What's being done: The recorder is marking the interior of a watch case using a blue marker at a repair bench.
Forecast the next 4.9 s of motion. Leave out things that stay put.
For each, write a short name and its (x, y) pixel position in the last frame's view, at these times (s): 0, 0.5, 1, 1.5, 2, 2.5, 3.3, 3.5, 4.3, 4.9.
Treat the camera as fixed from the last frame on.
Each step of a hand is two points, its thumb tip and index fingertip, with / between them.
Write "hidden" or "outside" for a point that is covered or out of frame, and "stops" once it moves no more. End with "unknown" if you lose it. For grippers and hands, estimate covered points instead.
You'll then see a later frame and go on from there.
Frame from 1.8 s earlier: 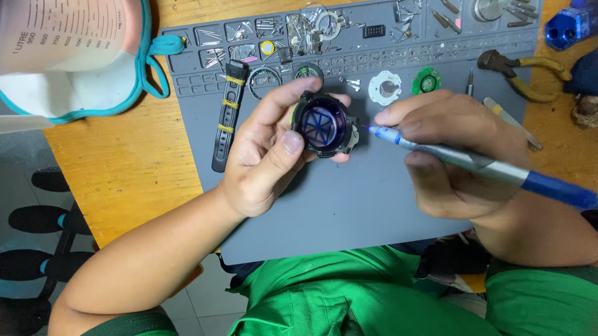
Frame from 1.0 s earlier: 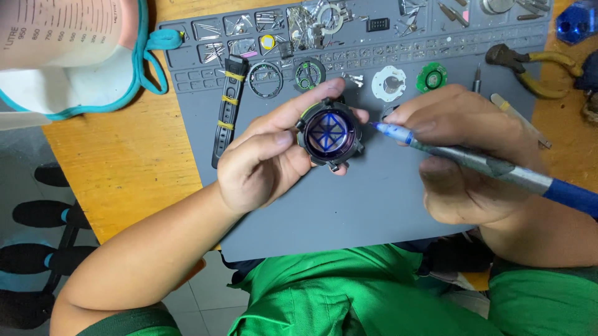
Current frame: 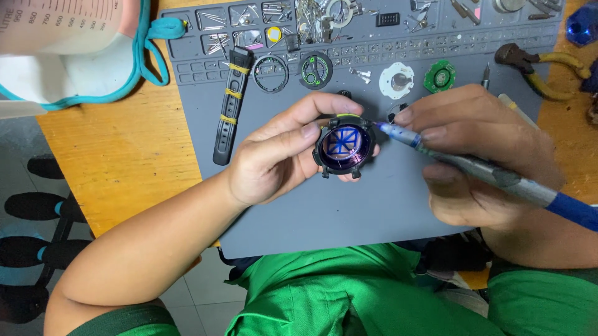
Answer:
black watch case: (345, 147) (350, 155) (349, 155) (348, 159) (346, 160) stops
blue and silver marker: (491, 174) (456, 191) (441, 188) (441, 185) (437, 194) (442, 190) (444, 192) (447, 192) (451, 196) (452, 199)
left hand: (316, 132)/(358, 112) (326, 137)/(363, 123) (325, 138)/(361, 127) (326, 139)/(359, 130) (324, 140)/(357, 133) (326, 141)/(358, 133) (324, 142)/(360, 135) stops
right hand: (426, 170)/(431, 140) (393, 180)/(394, 154) (383, 177)/(383, 154) (385, 178)/(385, 151) (381, 180)/(380, 157) (385, 178)/(386, 151) (386, 179)/(384, 153) (387, 174)/(387, 151) (392, 185)/(389, 155) (391, 184)/(390, 162)

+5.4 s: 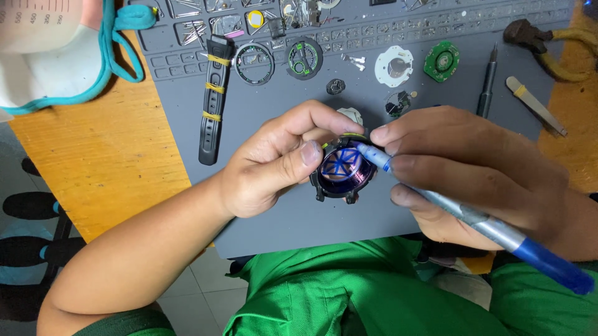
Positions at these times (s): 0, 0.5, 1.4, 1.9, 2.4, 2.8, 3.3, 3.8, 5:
black watch case: (343, 168) (345, 166) (329, 161) (325, 175) (323, 178) (349, 172) (354, 169) (354, 170) (353, 164)
blue and silver marker: (473, 217) (483, 226) (504, 180) (493, 168) (486, 194) (489, 194) (478, 240) (457, 253) (465, 253)
left hand: (317, 151)/(355, 133) (315, 157)/(357, 134) (306, 127)/(345, 135) (307, 122)/(354, 153) (308, 122)/(353, 155) (315, 163)/(362, 139) (321, 173)/(358, 143) (322, 176)/(356, 144) (332, 196)/(352, 139)
right hand: (400, 192)/(400, 168) (406, 213)/(407, 181) (435, 160)/(434, 134) (429, 170)/(418, 141) (416, 196)/(415, 167) (434, 193)/(435, 163) (416, 225)/(421, 201) (393, 234)/(395, 200) (404, 244)/(411, 214)

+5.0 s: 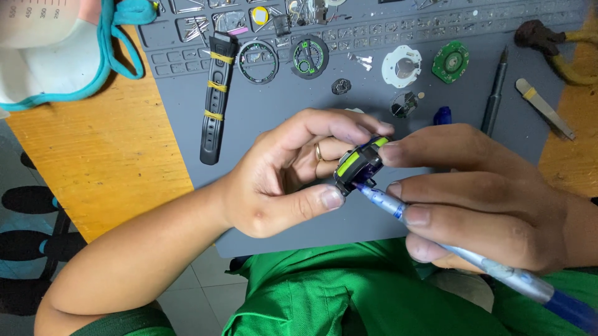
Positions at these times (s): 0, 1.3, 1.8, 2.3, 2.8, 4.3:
left hand: (337, 198)/(360, 138) (341, 196)/(361, 142) (342, 195)/(364, 143) (343, 198)/(364, 144) (345, 197)/(365, 143) (353, 202)/(367, 139)
right hand: (411, 248)/(421, 218) (409, 253)/(414, 223) (414, 254)/(419, 223) (416, 247)/(424, 223) (422, 235)/(431, 215) (424, 228)/(439, 214)

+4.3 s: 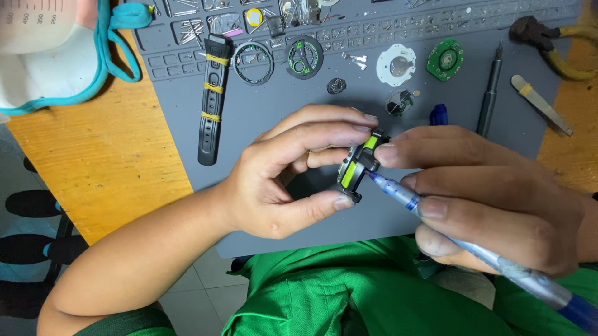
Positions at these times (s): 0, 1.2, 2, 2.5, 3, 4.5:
black watch case: (360, 165) (357, 167) (346, 174) stops
blue and silver marker: (481, 250) (453, 256) (481, 244) (487, 211) (473, 241) (465, 247)
left hand: (347, 200)/(360, 136) (349, 207)/(352, 136) (314, 188)/(354, 134) (308, 177)/(354, 128) (316, 186)/(353, 133) (324, 193)/(354, 132)
right hand: (421, 226)/(434, 212) (400, 232)/(417, 208) (412, 224)/(425, 199) (431, 185)/(427, 171) (402, 212)/(411, 186) (398, 212)/(407, 183)

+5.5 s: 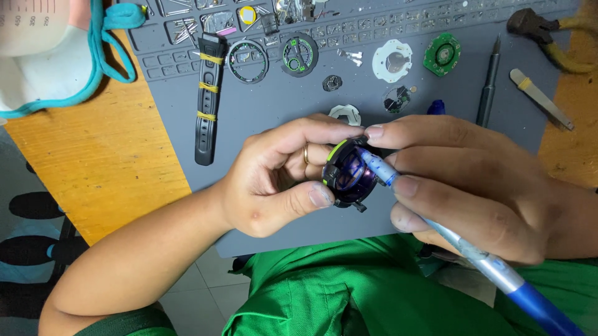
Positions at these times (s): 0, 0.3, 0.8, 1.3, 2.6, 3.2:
blue and silver marker: (469, 250) (467, 249) (473, 251) (481, 248) (480, 242) (481, 236)
right hand: (393, 207)/(408, 181) (394, 211)/(410, 183) (397, 212)/(408, 182) (404, 216)/(412, 186) (403, 226)/(406, 189) (407, 224)/(413, 187)

